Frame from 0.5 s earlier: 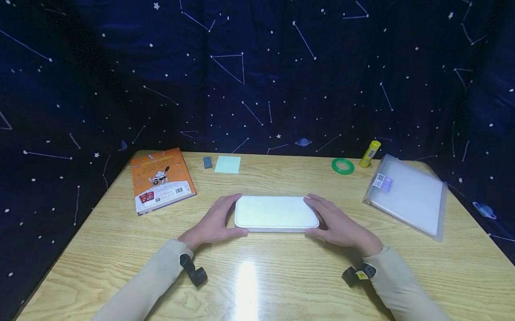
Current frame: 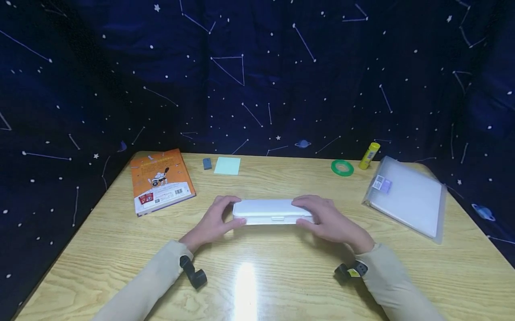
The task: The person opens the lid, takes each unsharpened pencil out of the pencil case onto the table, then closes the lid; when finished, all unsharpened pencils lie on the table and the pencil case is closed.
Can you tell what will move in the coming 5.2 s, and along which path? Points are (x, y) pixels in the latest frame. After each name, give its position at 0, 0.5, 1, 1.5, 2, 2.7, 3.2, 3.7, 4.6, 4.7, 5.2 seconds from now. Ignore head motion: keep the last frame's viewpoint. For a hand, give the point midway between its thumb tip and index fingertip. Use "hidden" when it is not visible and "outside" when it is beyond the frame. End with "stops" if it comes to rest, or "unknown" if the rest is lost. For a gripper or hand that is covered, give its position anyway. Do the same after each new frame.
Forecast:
dark navy pencil: hidden hidden hidden hidden (275, 217) (275, 217) (275, 217) (275, 216) (319, 208) (333, 212) (358, 221)
right hand: (299, 212) (281, 212) (279, 212) (281, 213) (286, 178) (288, 163) (285, 212) (285, 214) (335, 213) (347, 216) (371, 223)

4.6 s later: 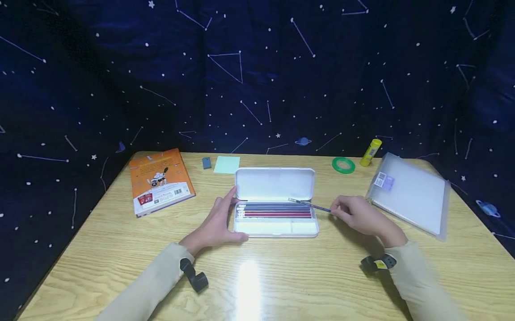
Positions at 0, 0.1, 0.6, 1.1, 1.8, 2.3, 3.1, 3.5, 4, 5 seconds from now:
dark navy pencil: (319, 208) (334, 211) (360, 220) (360, 220) (352, 218) stops
dark navy pencil: (275, 204) (275, 204) (275, 204) (275, 204) (275, 204) (274, 207) (286, 205) (332, 214) (353, 224) (354, 219)
right hand: (337, 212) (349, 215) (373, 222) (356, 213) (294, 207) (290, 211) (309, 210) (352, 220) (375, 226) (361, 216)

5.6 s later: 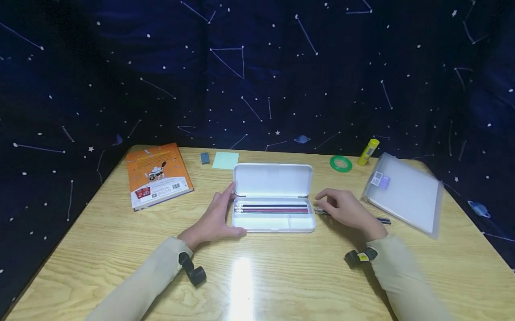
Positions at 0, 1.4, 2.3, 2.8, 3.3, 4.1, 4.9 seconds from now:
dark navy pencil: (272, 206) (279, 196) (349, 221) (350, 221) (350, 216) (354, 216) (354, 216)
right hand: (322, 202) (300, 199) (362, 224) (364, 220) (361, 215) (303, 205) (293, 206)

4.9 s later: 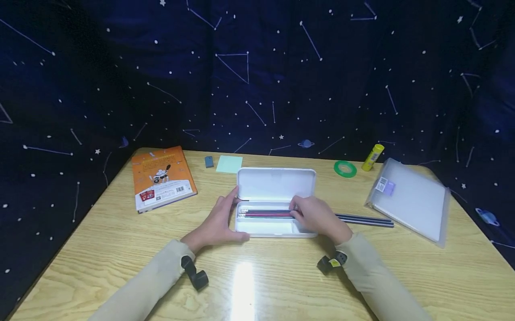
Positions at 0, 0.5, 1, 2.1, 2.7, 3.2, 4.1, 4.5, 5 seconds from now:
dark navy pencil: (275, 210) (301, 202) (353, 222) (355, 223) stops
red pencil: (275, 214) (275, 214) (275, 214) (275, 214) (275, 214) (276, 211) (287, 206) (334, 216) (361, 231)
right hand: (296, 211) (324, 207) (373, 223) (356, 218) (305, 208) (293, 213) (310, 210) (354, 220) (380, 235)

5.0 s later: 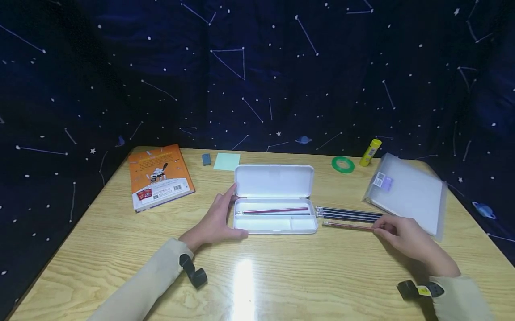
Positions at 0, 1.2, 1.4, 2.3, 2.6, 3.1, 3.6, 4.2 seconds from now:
red pencil: (273, 211) (273, 211) (273, 211) (272, 210) (272, 211) (276, 204) (320, 210) (355, 227)
right hand: (378, 230) (352, 216) (329, 209) (286, 209) (286, 209) (296, 205) (339, 212) (374, 228)

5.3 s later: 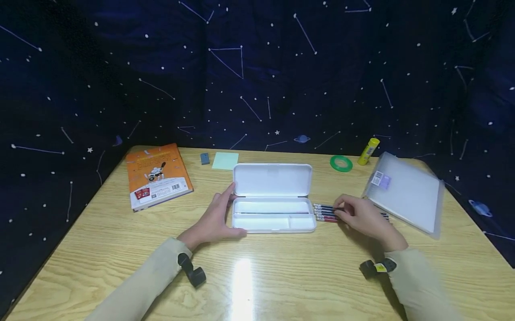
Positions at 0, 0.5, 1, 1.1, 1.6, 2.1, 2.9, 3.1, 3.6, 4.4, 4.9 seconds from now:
pale green pencil: (273, 213) (273, 213) (269, 213) (270, 213) (280, 208) (322, 214) (352, 225) (352, 225) (351, 223) (357, 225) (357, 225)
right hand: (338, 212) (284, 208) (280, 216) (280, 216) (289, 210) (332, 217) (364, 227) (364, 227) (354, 220) (292, 210) (289, 215)

